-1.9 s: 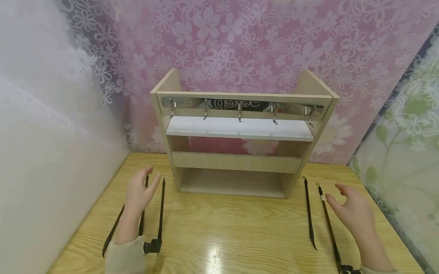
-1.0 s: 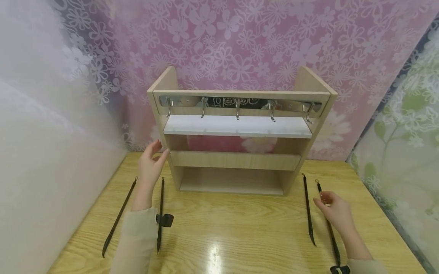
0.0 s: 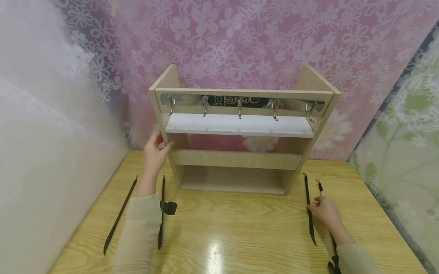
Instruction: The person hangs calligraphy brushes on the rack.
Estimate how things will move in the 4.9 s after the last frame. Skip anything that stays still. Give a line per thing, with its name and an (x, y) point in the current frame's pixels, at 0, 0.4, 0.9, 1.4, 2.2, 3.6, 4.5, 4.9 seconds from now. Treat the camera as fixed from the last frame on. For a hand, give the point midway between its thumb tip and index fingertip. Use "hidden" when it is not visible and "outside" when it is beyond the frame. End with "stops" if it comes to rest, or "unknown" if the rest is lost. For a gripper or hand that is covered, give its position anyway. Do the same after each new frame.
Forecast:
black calligraphy brush: (309, 209) (309, 209) (310, 209) (310, 210) (318, 199) (314, 177) (310, 176) (309, 175)
right hand: (315, 203) (316, 203) (314, 203) (314, 202) (322, 196) (315, 184) (311, 181) (311, 179)

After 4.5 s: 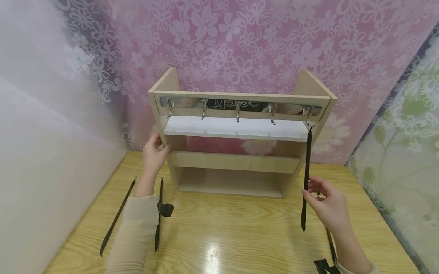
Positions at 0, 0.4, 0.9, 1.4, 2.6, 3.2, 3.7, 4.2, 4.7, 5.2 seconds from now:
black calligraphy brush: (307, 180) (306, 178) (308, 178) (305, 178) (307, 178) (310, 177) (311, 177) (313, 177) (317, 176) (324, 176)
right hand: (308, 185) (308, 182) (310, 185) (307, 184) (309, 183) (312, 182) (313, 180) (315, 179) (318, 179) (326, 179)

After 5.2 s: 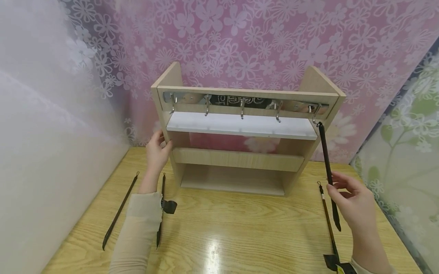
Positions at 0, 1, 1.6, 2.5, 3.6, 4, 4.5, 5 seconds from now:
black calligraphy brush: (329, 176) (330, 176) (332, 173) (326, 174) (319, 174) (312, 171) (305, 164) (301, 159)
right hand: (331, 179) (332, 178) (333, 177) (329, 179) (322, 178) (314, 177) (306, 172) (302, 167)

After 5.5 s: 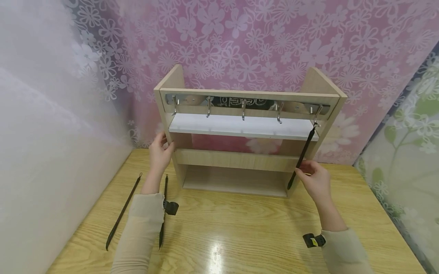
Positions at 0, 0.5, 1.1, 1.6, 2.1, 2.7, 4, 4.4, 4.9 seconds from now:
right hand: (301, 167) (301, 167) (302, 167) (302, 166) (306, 169) (315, 174) (337, 184) (341, 191) (339, 197)

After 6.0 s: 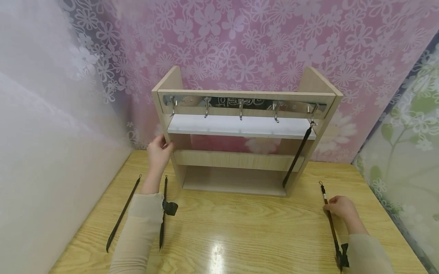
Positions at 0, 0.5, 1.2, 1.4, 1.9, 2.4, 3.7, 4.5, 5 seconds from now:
brown calligraphy brush with white label: (332, 226) (332, 226) (333, 219) (332, 214) (329, 208) (325, 200) (295, 184) (279, 173) (278, 171)
right hand: (331, 204) (331, 205) (334, 197) (334, 195) (333, 189) (329, 184) (299, 175) (283, 164) (281, 162)

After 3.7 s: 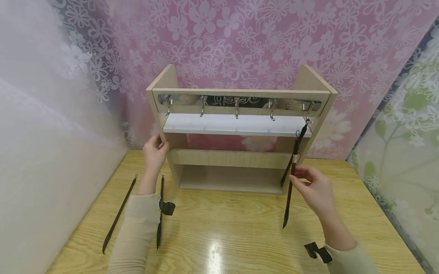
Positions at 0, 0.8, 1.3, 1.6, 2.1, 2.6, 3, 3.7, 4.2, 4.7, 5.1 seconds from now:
brown calligraphy brush with white label: (291, 182) (275, 171) (274, 169) (272, 168) (270, 165) (267, 161) (264, 159) stops
right hand: (295, 173) (279, 162) (277, 160) (276, 159) (274, 157) (272, 155) (269, 154) stops

